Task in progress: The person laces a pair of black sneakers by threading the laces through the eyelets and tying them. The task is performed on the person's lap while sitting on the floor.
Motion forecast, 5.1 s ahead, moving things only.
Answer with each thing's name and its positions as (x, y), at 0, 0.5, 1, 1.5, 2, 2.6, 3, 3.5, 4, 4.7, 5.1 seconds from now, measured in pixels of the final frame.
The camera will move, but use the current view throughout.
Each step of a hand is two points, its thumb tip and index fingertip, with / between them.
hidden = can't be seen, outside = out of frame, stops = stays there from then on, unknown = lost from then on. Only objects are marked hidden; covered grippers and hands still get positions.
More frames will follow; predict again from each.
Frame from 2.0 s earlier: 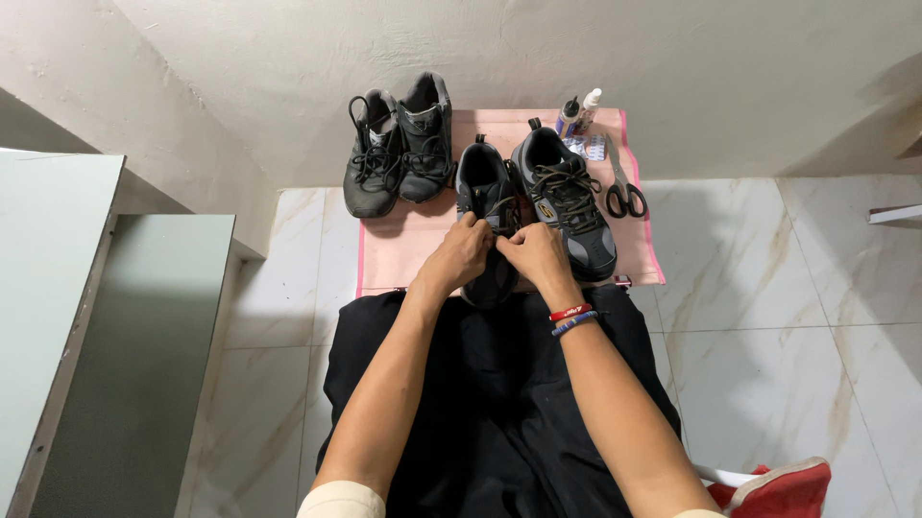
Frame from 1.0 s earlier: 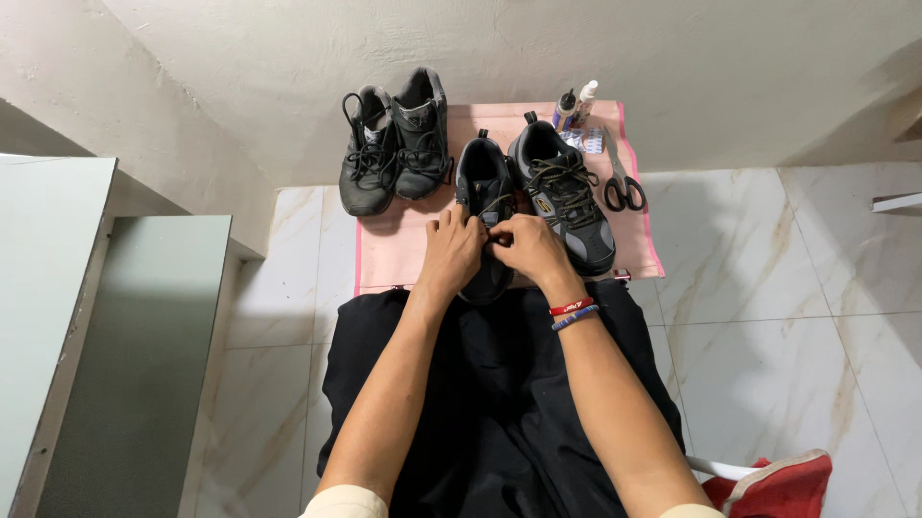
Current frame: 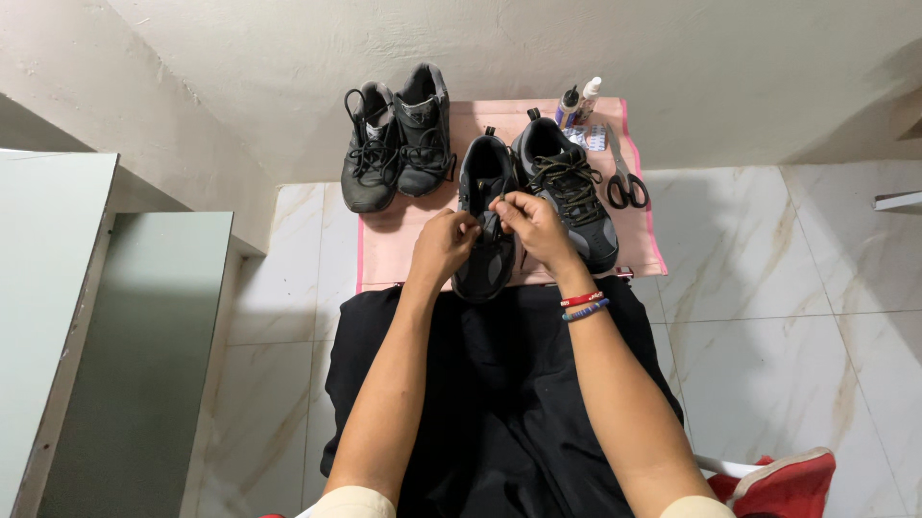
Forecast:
dark patterned shoelace: (490, 220) (502, 202) (514, 189) (517, 171) (477, 194) (481, 229) (478, 238) (474, 242) (466, 248) (462, 252) (457, 251)
left hand: (479, 232)/(478, 228) (491, 222)/(492, 221) (478, 204)/(483, 207) (432, 187)/(438, 193) (391, 185)/(395, 170) (412, 188)/(415, 198) (420, 226)/(424, 212) (455, 244)/(455, 238) (460, 227)/(458, 225) stops
right hand: (499, 203)/(492, 210) (509, 180)/(496, 185) (611, 115)/(574, 120) (771, 80)/(742, 68) (644, 135)/(625, 124) (561, 164)/(550, 163) (528, 185)/(524, 183) (491, 224)/(488, 220) (479, 236)/(474, 235) (474, 242)/(478, 248) (466, 244)/(472, 251)

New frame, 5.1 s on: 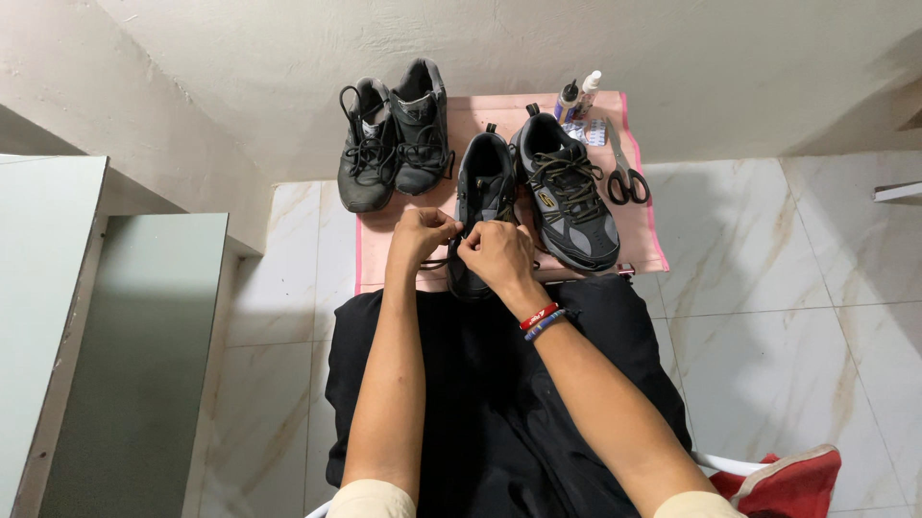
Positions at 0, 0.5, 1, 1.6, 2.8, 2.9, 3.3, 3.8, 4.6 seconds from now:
dark patterned shoelace: (455, 249) (452, 248) (457, 228) (481, 214) (487, 191) (493, 180) (576, 163) (488, 205) (484, 196)
left hand: (460, 227)/(459, 226) (457, 227)/(457, 229) (433, 187)/(434, 182) (477, 236)/(478, 221) (470, 217)/(459, 209) (467, 218)/(456, 212) (474, 222)/(462, 214) (474, 235)/(465, 219) (460, 213)/(458, 208)
right hand: (464, 242)/(471, 249) (462, 235)/(468, 241) (475, 218)/(474, 217) (482, 192)/(479, 192) (483, 193)/(482, 193) (500, 184)/(498, 183) (648, 153)/(641, 151) (502, 231)/(497, 222) (481, 241)/(477, 236)

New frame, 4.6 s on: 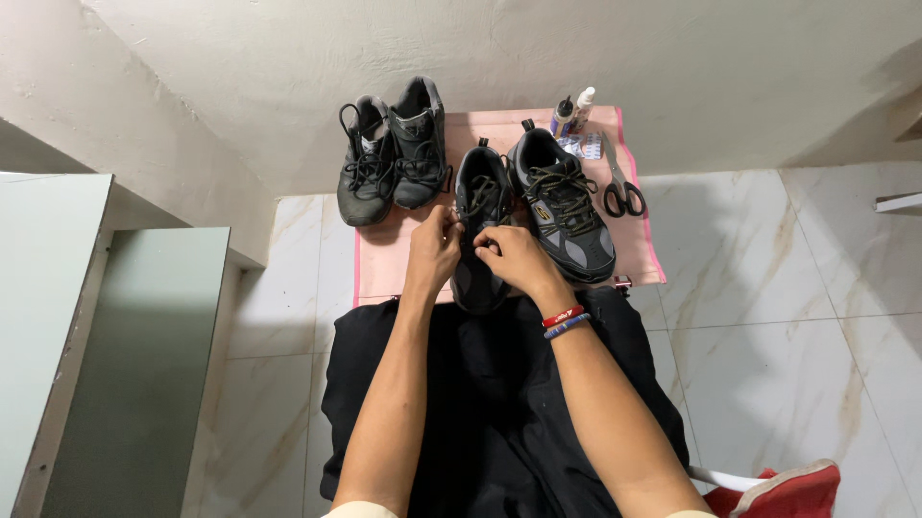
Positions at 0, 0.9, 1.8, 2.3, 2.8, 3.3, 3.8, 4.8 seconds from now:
dark patterned shoelace: (481, 209) (483, 211) (495, 193) (471, 220) (433, 233) (440, 229) (502, 211) (625, 275)
left hand: (457, 226)/(455, 220) (470, 227)/(470, 214) (456, 207)/(462, 203) (461, 207)/(471, 202) (400, 198)/(407, 203) (445, 225)/(430, 233) (485, 229)/(488, 223) (479, 239)/(492, 228)
right hand: (479, 253)/(475, 248) (494, 215)/(491, 205) (554, 180)/(558, 180) (473, 227)/(462, 209) (506, 212)/(481, 207) (479, 226)/(492, 229) (535, 175)/(522, 200) unknown

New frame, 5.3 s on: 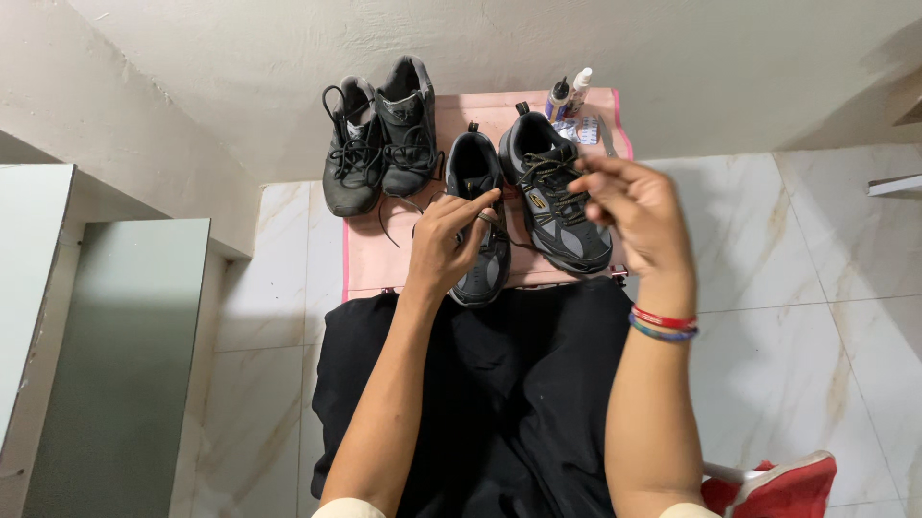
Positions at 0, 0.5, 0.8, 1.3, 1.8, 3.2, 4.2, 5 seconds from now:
dark patterned shoelace: (510, 233) (460, 236) (451, 232) (494, 239) (499, 239) (497, 238) (496, 238) (494, 229)
left hand: (489, 214)/(500, 190) (426, 202)/(440, 185) (420, 195)/(428, 192) (482, 229)/(483, 223) (491, 236)/(485, 229) (492, 235)/(492, 225) (493, 239)/(492, 233) (471, 211)/(477, 203)
right hand: (586, 179)/(585, 160) (512, 247)/(508, 249) (508, 251)/(504, 252) (505, 250)/(504, 249) (503, 252)/(507, 250) (506, 241)/(508, 250) (502, 245)/(501, 244) (500, 218)/(498, 220)

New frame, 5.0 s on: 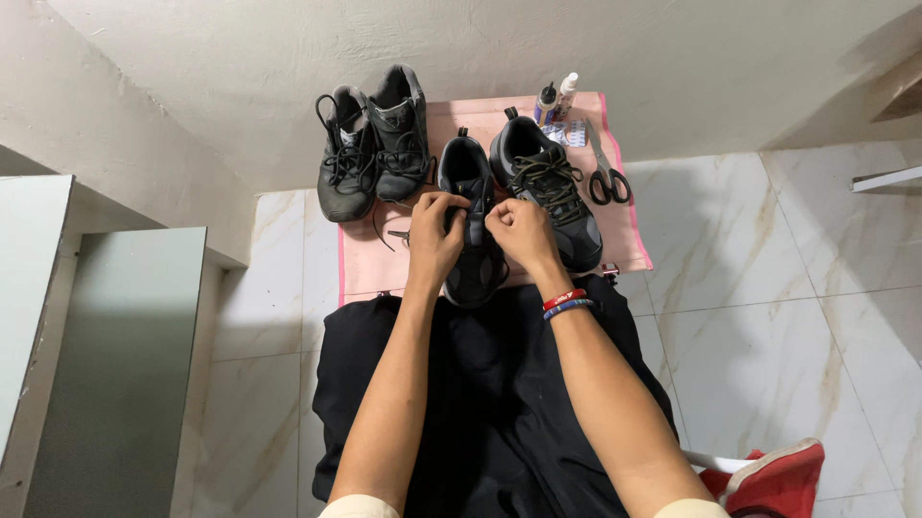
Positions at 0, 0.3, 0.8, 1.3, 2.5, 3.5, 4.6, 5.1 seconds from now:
dark patterned shoelace: (486, 230) (499, 206) (493, 190) (505, 218) (492, 232) (465, 245) (467, 237) (488, 230)
left hand: (462, 213)/(468, 204) (470, 216)/(472, 210) (487, 216)/(485, 219) (490, 263)/(484, 201) (487, 266)/(489, 205) (442, 223)/(444, 206) (463, 243)/(464, 237) (478, 254)/(472, 244)
right hand: (492, 219)/(490, 221) (545, 180)/(540, 182) (511, 184)/(503, 196) (504, 200)/(499, 208) (490, 230)/(499, 229) (488, 245)/(483, 235) (474, 240)/(475, 242) (498, 218)/(497, 216)

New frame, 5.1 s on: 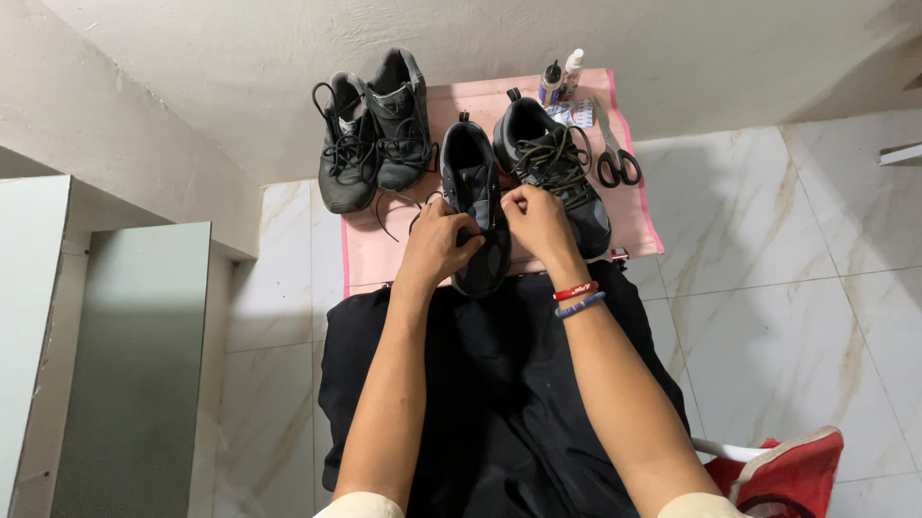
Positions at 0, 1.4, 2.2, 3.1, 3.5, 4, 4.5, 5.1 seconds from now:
dark patterned shoelace: (493, 217) (481, 215) (508, 201) (598, 256) (513, 191) (482, 205) (475, 203) (462, 223)
left hand: (483, 242)/(476, 232) (491, 226)/(478, 217) (495, 228)/(482, 214) (477, 204)/(489, 201) (422, 186)/(435, 184) (405, 192)/(411, 204) (402, 182)/(408, 202) (450, 212)/(441, 210)
right hand: (502, 205)/(502, 202) (483, 212)/(483, 219) (545, 178)/(529, 197) (890, 409)/(857, 417) (736, 135)/(697, 146) (597, 142)/(584, 139) (558, 162)/(547, 159) (472, 231)/(469, 220)

